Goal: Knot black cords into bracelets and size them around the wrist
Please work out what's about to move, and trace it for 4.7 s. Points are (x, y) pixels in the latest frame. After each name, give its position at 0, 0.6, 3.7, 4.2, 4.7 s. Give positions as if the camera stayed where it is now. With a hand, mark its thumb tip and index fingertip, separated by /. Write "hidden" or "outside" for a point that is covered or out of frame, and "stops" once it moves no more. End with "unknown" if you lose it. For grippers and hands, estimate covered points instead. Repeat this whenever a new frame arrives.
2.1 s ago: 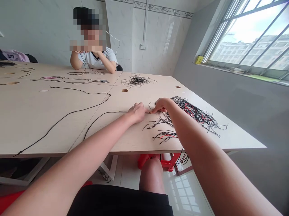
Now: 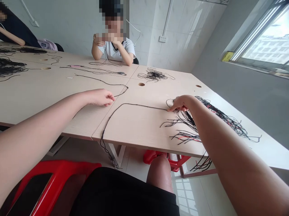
black braided cord: (120, 106) (114, 112) (151, 107) (167, 108) (169, 108)
left hand: (112, 103)/(114, 102) (111, 116)/(112, 114) (149, 106)/(150, 105) (168, 109)/(168, 108) (165, 110)/(166, 109)

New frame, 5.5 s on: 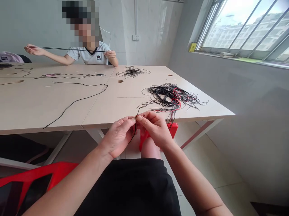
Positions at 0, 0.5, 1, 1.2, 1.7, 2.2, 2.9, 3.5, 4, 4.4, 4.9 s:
black braided cord: (135, 129) (135, 144) (139, 145) (138, 145) (135, 147) (131, 149) (137, 158) (137, 158) (136, 158) (136, 160) (150, 145)
left hand: (138, 119)/(140, 123) (134, 129)/(137, 131) (143, 134)/(142, 134) (138, 133)/(139, 133) (133, 129)/(135, 132) (137, 132)/(135, 136) (144, 135)/(141, 138) (143, 134)/(141, 136) (146, 136)/(144, 135) (145, 138)/(143, 139) (151, 142)/(148, 145)
right hand: (137, 115)/(138, 121) (132, 129)/(135, 132) (138, 129)/(141, 135) (137, 128)/(140, 134) (135, 130)/(138, 135) (140, 132)/(141, 135) (140, 135)/(140, 136) (141, 134)/(141, 135) (143, 133)/(142, 135) (143, 136)/(145, 133) (149, 153)/(150, 145)

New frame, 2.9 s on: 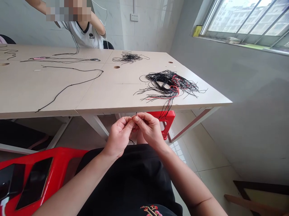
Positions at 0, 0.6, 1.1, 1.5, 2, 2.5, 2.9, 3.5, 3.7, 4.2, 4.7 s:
black braided cord: (131, 140) (130, 141) (129, 140) (130, 143) (145, 132) (153, 138) (150, 138) (152, 140) (153, 140) (152, 140) (151, 143)
left hand: (138, 119)/(136, 122) (137, 118)/(135, 121) (140, 120)/(139, 120) (139, 122)/(138, 124) (146, 128)/(143, 132) (154, 140)/(151, 144) (152, 140)/(150, 142) (157, 140)/(154, 146) (156, 140)/(154, 145) (151, 140)/(150, 144) (148, 142)/(148, 145)
right hand: (134, 118)/(134, 121) (135, 118)/(135, 119) (137, 117)/(137, 119) (138, 120)/(140, 117) (144, 139)/(146, 132) (152, 148)/(153, 141) (151, 141)/(151, 144) (153, 140)/(152, 142) (153, 139)/(153, 143) (153, 141)/(153, 140) (156, 146)/(153, 139)

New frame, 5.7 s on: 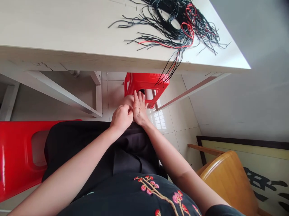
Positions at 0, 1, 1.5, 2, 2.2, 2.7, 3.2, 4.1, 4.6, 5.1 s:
black braided cord: (133, 110) (126, 102) (125, 103) (125, 103) (125, 104) (124, 103) (121, 103) (124, 101) (126, 102) (129, 99)
left hand: (131, 110)/(133, 111) (125, 105)/(127, 107) (125, 102)/(126, 105) unknown
right hand: (134, 99)/(135, 91) (125, 87)/(131, 82) (125, 85)/(131, 81) (124, 84)/(130, 82) (124, 84)/(130, 83) (125, 83)/(131, 82) (125, 83)/(131, 80) (127, 80)/(135, 80) (127, 80)/(136, 78) (138, 83)/(139, 82)

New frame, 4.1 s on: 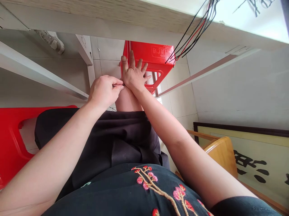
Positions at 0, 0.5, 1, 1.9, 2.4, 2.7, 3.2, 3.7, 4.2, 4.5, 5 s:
black braided cord: (121, 85) (123, 85) (127, 83) (73, 99) (81, 121) (84, 124) hidden hidden hidden hidden hidden
left hand: (122, 87)/(124, 86) (125, 86)/(125, 87) (124, 83)/(123, 84) (67, 67)/(66, 76) (85, 74)/(87, 79) (79, 70)/(79, 76) (72, 70)/(69, 79) unknown
right hand: (123, 56)/(133, 57) (123, 56)/(134, 54) (138, 60)/(139, 61) (64, 72)/(79, 81) (75, 66)/(79, 71) (68, 61)/(69, 41) unknown

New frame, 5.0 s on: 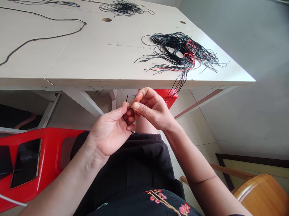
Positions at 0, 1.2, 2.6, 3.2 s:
black braided cord: (126, 120) (125, 127) (108, 113) (107, 116)
left hand: (128, 103)/(130, 106) (131, 104)/(128, 108) (114, 104)/(123, 97) (112, 112)/(118, 99)
right hand: (133, 103)/(139, 101) (132, 109)/(131, 114) (129, 92)/(126, 94) (130, 89)/(135, 98)

